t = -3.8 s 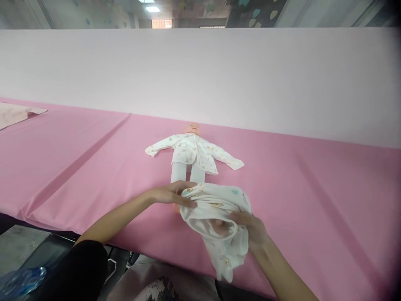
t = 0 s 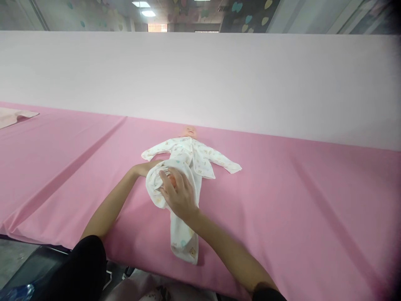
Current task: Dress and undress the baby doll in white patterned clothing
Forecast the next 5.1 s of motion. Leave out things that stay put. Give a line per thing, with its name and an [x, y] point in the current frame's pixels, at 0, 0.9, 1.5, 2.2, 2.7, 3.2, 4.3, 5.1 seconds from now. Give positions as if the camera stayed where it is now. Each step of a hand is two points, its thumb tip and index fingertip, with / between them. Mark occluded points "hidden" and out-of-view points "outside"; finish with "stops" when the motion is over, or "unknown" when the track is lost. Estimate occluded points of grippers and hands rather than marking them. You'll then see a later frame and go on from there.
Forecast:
white patterned baby pants: [177, 209] [176, 204] [181, 201] [180, 195] [180, 194] [180, 193] [180, 191] [182, 196]
left hand: [166, 181]/[173, 172] [156, 177]/[168, 165] [176, 185]/[181, 176] [180, 174]/[183, 174] [181, 177]/[185, 172] [181, 182]/[187, 174] [183, 176]/[189, 173] [187, 189]/[194, 180]
right hand: [167, 184]/[156, 174] [185, 181]/[183, 183] [186, 171]/[192, 174] [179, 176]/[175, 173] [181, 165]/[177, 167] [183, 169]/[179, 168] [192, 178]/[187, 174] [195, 183]/[187, 184]

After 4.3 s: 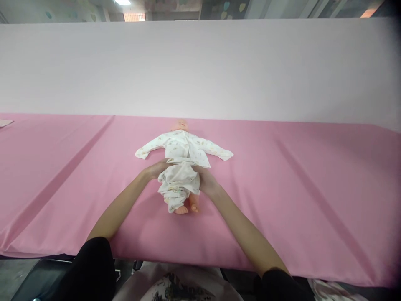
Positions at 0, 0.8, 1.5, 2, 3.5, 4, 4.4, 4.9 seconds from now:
white patterned baby pants: [178, 184] [179, 189] [178, 189] [174, 197] [185, 199] stops
left hand: [179, 169]/[184, 165] [184, 180]/[190, 171] [183, 167]/[189, 171] [193, 195]/[198, 193] [191, 193]/[198, 181] [187, 192]/[198, 180] [188, 193]/[197, 180] [187, 188]/[192, 182]
right hand: [188, 170]/[182, 167] [191, 173]/[183, 176] [189, 180]/[185, 180] [178, 203]/[174, 183] [199, 185]/[202, 179] [203, 197]/[196, 194] [199, 193]/[196, 181] [197, 194]/[197, 180]

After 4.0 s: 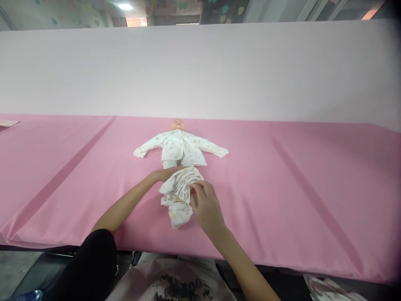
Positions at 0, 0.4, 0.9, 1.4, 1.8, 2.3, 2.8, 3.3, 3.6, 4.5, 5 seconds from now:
white patterned baby pants: [180, 194] [177, 195] [178, 193] [177, 185] [185, 181] [184, 180] [186, 177] [184, 182] stops
left hand: [182, 187]/[193, 176] [183, 188]/[192, 176] [181, 182]/[187, 177] [193, 235]/[193, 223] [181, 195]/[183, 196] [182, 209]/[183, 203] [174, 196]/[178, 196] [164, 197]/[175, 190] [166, 175]/[173, 170] [167, 136]/[167, 131] [168, 145]/[172, 146]
right hand: [195, 190]/[189, 187] [192, 187]/[189, 176] [191, 188]/[191, 174] [188, 181]/[193, 170] [198, 185]/[198, 177] [197, 187]/[200, 178] [203, 186]/[207, 182] [200, 197]/[193, 188] [210, 183]/[201, 179] [202, 142]/[200, 139] [198, 152]/[195, 152]

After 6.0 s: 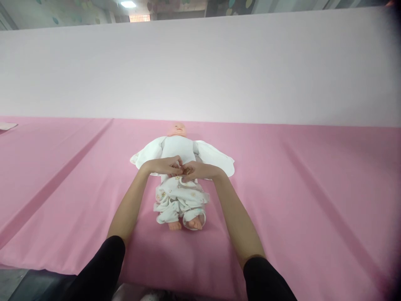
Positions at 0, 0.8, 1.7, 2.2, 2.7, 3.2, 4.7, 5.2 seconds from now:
white patterned baby pants: [181, 199] [181, 193] [181, 186] [182, 187] [178, 184] [175, 185] [178, 179] [178, 175]
left hand: [183, 173]/[183, 168] [165, 175]/[163, 172] [170, 160]/[169, 162] [168, 167]/[161, 166] [176, 154]/[166, 157] [164, 162]/[158, 162] [156, 160]/[162, 153] [159, 159]/[164, 144]
right hand: [184, 183]/[182, 180] [191, 176]/[193, 175] [190, 161]/[193, 161] [182, 153]/[184, 157] [188, 152]/[190, 157] [188, 160]/[193, 163] [194, 158]/[191, 158] [197, 160]/[193, 155]

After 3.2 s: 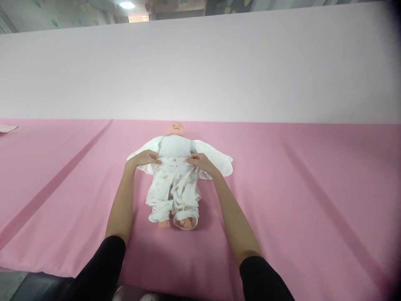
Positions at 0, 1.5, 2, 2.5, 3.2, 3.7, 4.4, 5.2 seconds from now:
white patterned baby pants: [174, 186] [176, 180] [176, 176] [177, 177] [175, 183] [177, 184] [172, 180] [176, 184]
left hand: [162, 163]/[156, 163] [155, 161]/[161, 153] [157, 159]/[162, 144] [162, 155]/[162, 143] [167, 163]/[165, 154] [163, 169]/[171, 161] unknown
right hand: [186, 160]/[191, 164] [193, 158]/[190, 158] [196, 160]/[191, 156] [193, 160]/[192, 158] [193, 162]/[196, 158] [192, 164]/[191, 162] [190, 164]/[187, 156] [199, 157]/[196, 157]

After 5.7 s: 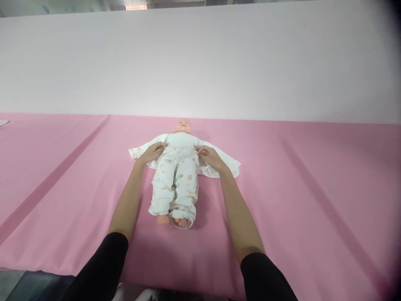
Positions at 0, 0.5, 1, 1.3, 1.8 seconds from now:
left hand: [165, 150]/[166, 150] [168, 143]/[168, 145] [169, 143]/[168, 145] [167, 139]/[167, 139] [167, 143]/[168, 145]
right hand: [197, 155]/[199, 155] [196, 148]/[195, 149] [196, 145]/[195, 149] [197, 141]/[197, 145] [198, 145]/[195, 146]

